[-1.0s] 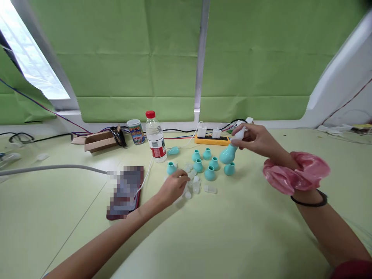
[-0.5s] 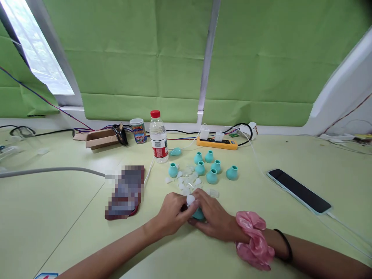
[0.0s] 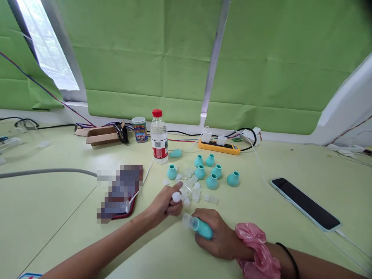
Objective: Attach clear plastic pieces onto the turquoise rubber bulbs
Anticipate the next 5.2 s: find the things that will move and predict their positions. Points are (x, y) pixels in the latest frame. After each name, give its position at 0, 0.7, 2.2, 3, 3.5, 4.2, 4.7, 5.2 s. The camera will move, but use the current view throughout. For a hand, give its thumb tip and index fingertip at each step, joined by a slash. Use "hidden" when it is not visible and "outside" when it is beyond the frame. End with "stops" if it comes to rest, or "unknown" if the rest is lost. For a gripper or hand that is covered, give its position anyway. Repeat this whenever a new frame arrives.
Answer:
turquoise rubber bulb: (203, 229) (204, 215) (203, 217) (200, 230) (206, 233) (230, 156) (227, 167) (227, 167)
clear plastic nozzle: (188, 222) (194, 197) (193, 195) hidden hidden hidden hidden hidden
pile of clear plastic pieces: (189, 188) (189, 188) (189, 188) (189, 188) (189, 188) (198, 189) (196, 191) (184, 193)
small translucent plastic cap: (177, 197) hidden (176, 208) hidden hidden hidden hidden hidden
left hand: (181, 181)/(172, 201) (193, 204)/(191, 204) (189, 203)/(191, 207) (196, 214)/(184, 229) (186, 190)/(178, 196) (208, 194)/(200, 173) (193, 204)/(192, 181) (181, 205)/(186, 185)
right hand: (200, 235)/(194, 231) (202, 197)/(196, 211) (199, 200)/(198, 214) (190, 235)/(191, 235) (196, 241)/(200, 236) (227, 154)/(229, 153) (214, 199)/(209, 176) (181, 202)/(178, 179)

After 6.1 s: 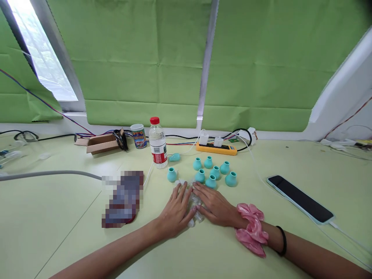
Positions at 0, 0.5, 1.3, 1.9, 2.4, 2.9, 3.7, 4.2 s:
turquoise rubber bulb: (212, 182) (212, 178) (208, 175) stops
pile of clear plastic pieces: (195, 206) (200, 204) (198, 203) (193, 192) (191, 189) (194, 192) (204, 186) (204, 186)
clear plastic nozzle: hidden hidden hidden hidden hidden hidden (202, 179) (194, 201)
left hand: (195, 210)/(194, 189) (204, 203)/(202, 182) (204, 208)/(201, 185) (189, 205)/(192, 187) (183, 201)/(188, 197) (189, 203)/(195, 192) (198, 196)/(197, 199) (186, 199)/(187, 198)
right hand: (196, 208)/(191, 191) (202, 200)/(193, 188) (199, 206)/(193, 194) (198, 198)/(194, 191) (198, 199)/(196, 193) (196, 200)/(195, 193) (206, 188)/(202, 186) (196, 202)/(202, 203)

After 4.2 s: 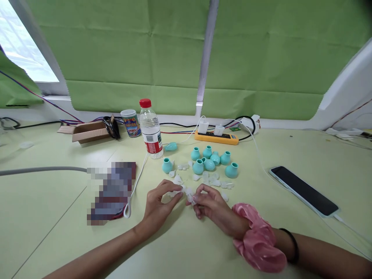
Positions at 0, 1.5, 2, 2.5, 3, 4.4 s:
turquoise rubber bulb: (167, 165) (167, 165) (167, 165) (167, 165) (165, 166) (194, 207)
clear plastic nozzle: (191, 197) (188, 198) (187, 196) (181, 209) (170, 194) (174, 207)
left hand: (181, 194)/(182, 193) (180, 203)/(189, 200) (185, 202)/(186, 184) (188, 218)/(188, 209) (170, 203)/(172, 189) (180, 215)/(181, 205)
right hand: (193, 199)/(200, 199) (190, 195)/(186, 194) (192, 198)/(189, 196) (184, 205)/(189, 212) (162, 171)/(167, 167) (191, 205)/(189, 205)

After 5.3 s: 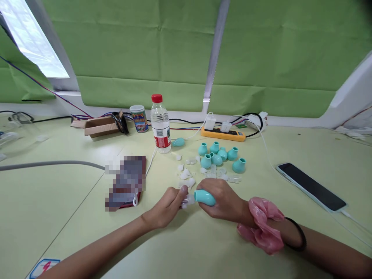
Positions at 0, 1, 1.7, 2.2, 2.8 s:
turquoise rubber bulb: (205, 198) (194, 209) (176, 188) (172, 199) (171, 199)
clear plastic nozzle: (188, 200) hidden (166, 174) (182, 193) (183, 193)
left hand: (187, 186)/(180, 208) (186, 199)/(178, 218) (173, 176)/(178, 173) (185, 196)/(184, 194) (187, 198)/(186, 204)
right hand: (201, 198)/(198, 197) (189, 230)/(191, 219) (186, 197)/(182, 181) (195, 186)/(195, 187) (191, 193)/(187, 189)

